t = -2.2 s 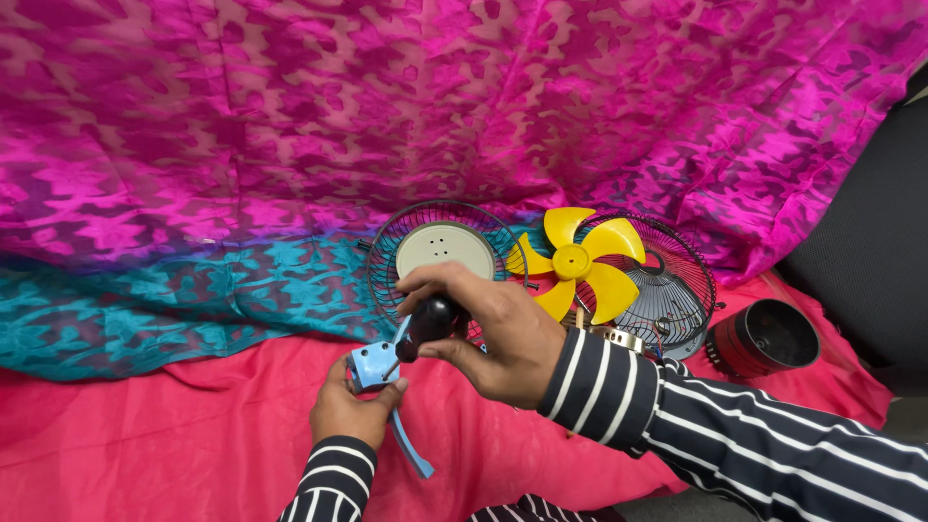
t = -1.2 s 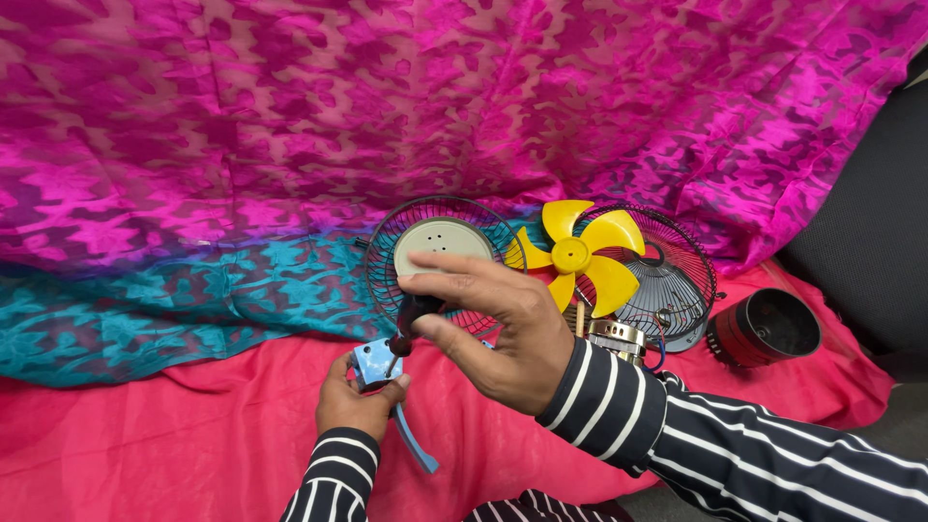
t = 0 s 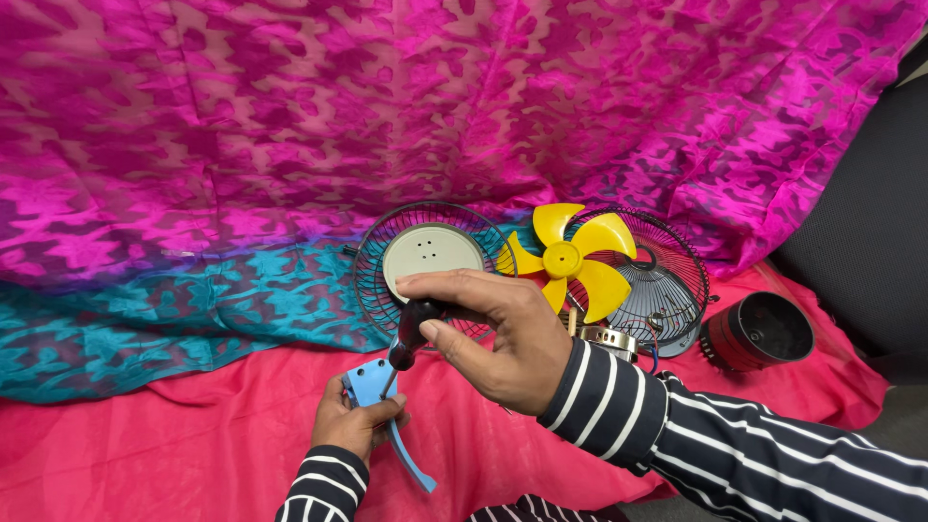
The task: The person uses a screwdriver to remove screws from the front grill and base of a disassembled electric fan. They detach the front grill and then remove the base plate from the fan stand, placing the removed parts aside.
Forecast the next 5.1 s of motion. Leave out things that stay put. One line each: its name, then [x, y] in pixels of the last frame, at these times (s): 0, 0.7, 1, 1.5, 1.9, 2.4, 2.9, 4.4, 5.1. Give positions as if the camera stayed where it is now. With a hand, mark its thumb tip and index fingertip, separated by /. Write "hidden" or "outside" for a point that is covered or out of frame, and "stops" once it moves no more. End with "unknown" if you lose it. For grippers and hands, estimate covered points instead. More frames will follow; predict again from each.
black-handled screwdriver: [406, 345] [411, 345] [418, 357] [434, 343] [421, 356] [420, 358] [432, 336] [426, 353] [417, 355]
curved light-blue fan stand: [390, 371] [390, 364] [395, 356] [394, 351] [395, 352] [394, 351] stops
right hand: [430, 330]/[409, 281] [442, 330]/[417, 274] [421, 349]/[416, 319] [432, 348]/[427, 315] [438, 347]/[419, 317] [421, 346]/[419, 316] [431, 345]/[429, 321] [435, 341]/[423, 300] [419, 338]/[414, 314]

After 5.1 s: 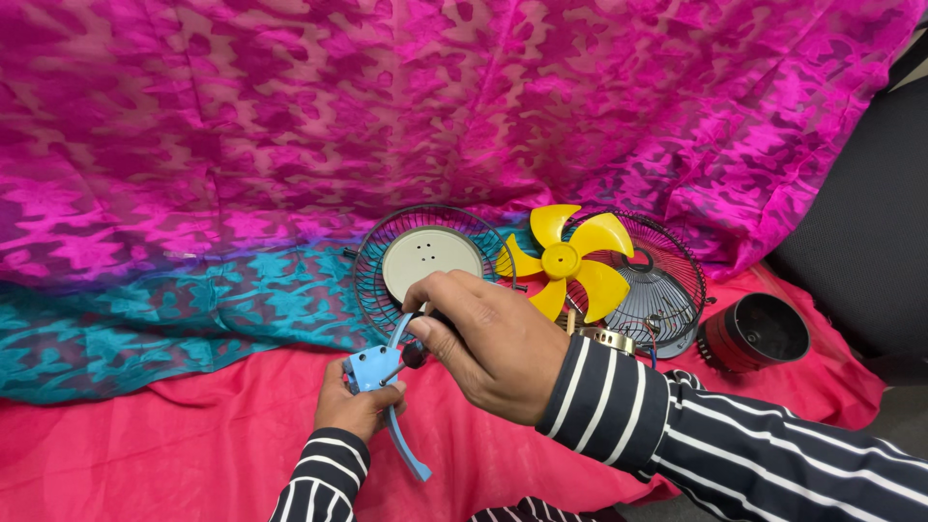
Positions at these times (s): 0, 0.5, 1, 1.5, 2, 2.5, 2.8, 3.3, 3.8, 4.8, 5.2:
black-handled screwdriver: [416, 352] [424, 352] [423, 360] [418, 332] [468, 366] [496, 313] [505, 305] [550, 298] [665, 279] [619, 294] [591, 299]
curved light-blue fan stand: [393, 345] [392, 345] [393, 343] [391, 345] [393, 342] [405, 323] [457, 265] [515, 254] [600, 270] [564, 248] [531, 263]
small light-blue cover plate: [373, 367] [372, 368] [371, 366] [371, 366] [371, 367] [384, 346] [430, 284] [491, 265] [616, 246] [587, 268] [555, 280]
left hand: [398, 388]/[368, 363] [397, 389]/[368, 364] [399, 386]/[367, 361] [398, 387]/[368, 363] [395, 386]/[363, 358] [395, 365]/[375, 339] [443, 318]/[416, 274] [509, 299]/[468, 276] [620, 277]/[597, 263] [590, 305]/[582, 286] [551, 321]/[539, 301]
right hand: [418, 335]/[413, 312] [430, 338]/[417, 288] [428, 351]/[410, 307] [425, 340]/[420, 305] [447, 379]/[437, 325] [489, 349]/[496, 345] [483, 314]/[472, 323] [523, 290]/[510, 305] [640, 265]/[625, 272] [601, 293]/[580, 293] [568, 310]/[547, 317]

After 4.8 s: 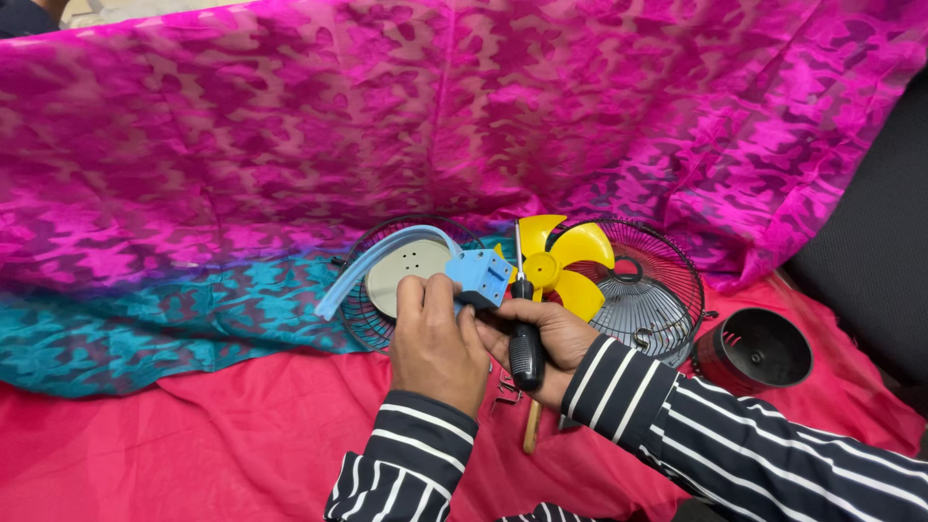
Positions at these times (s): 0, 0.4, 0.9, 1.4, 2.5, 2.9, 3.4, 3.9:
black-handled screwdriver: [522, 302] [492, 307] [447, 314] [440, 308] [464, 304] [469, 306] [467, 302] [518, 296]
curved light-blue fan stand: [454, 257] [421, 271] [375, 278] [375, 282] [389, 273] [390, 272] [370, 269] [353, 336]
small light-blue cover plate: [477, 276] [445, 288] [402, 292] [402, 289] [415, 288] [415, 289] [389, 283] [383, 355]
small metal screw: hidden hidden hidden hidden hidden hidden [425, 314] [474, 317]
left hand: [468, 312]/[456, 293] [430, 327]/[414, 307] [386, 328]/[368, 310] [383, 323]/[362, 303] [401, 323]/[380, 293] [439, 302]/[394, 276] [400, 284]/[365, 276] [396, 362]/[358, 365]
right hand: [501, 301]/[486, 300] [466, 317]/[450, 324] [425, 321]/[410, 331] [415, 323]/[412, 326] [438, 317]/[435, 316] [445, 317]/[442, 320] [437, 324]/[433, 308] [489, 307]/[484, 307]

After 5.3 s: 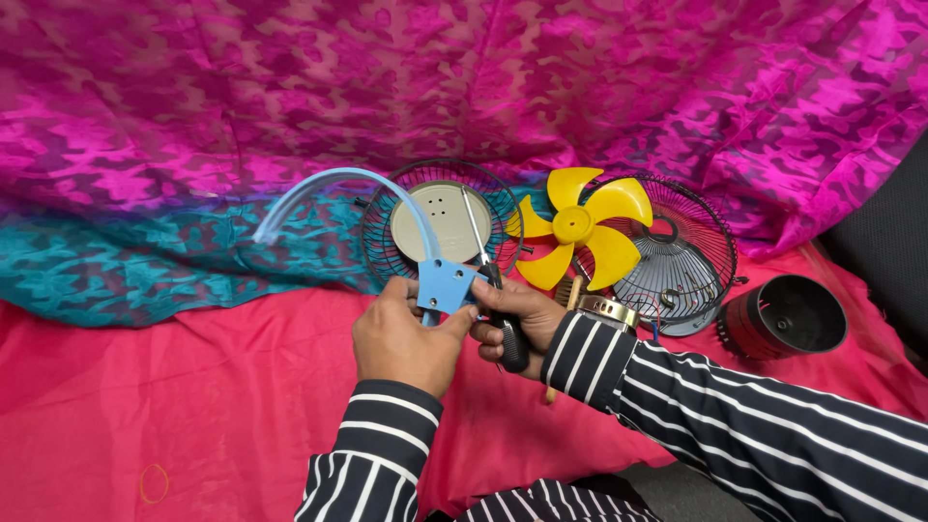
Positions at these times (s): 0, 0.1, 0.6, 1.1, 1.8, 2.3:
black-handled screwdriver: [493, 278] [499, 273] [487, 254] [488, 237] [494, 262] [510, 244]
curved light-blue fan stand: [431, 249] [442, 250] [425, 246] [420, 241] [428, 259] [453, 265]
small light-blue cover plate: [444, 284] [451, 286] [429, 281] [424, 272] [436, 297] [399, 282]
left hand: [469, 312]/[422, 298] [475, 313]/[433, 299] [453, 304]/[419, 302] [436, 289]/[422, 255] [449, 310]/[427, 277] [400, 267]/[400, 252]
right hand: [483, 283]/[456, 282] [488, 282]/[457, 267] [456, 275]/[443, 266] [453, 267]/[435, 247] [471, 284]/[449, 258] [488, 253]/[471, 242]

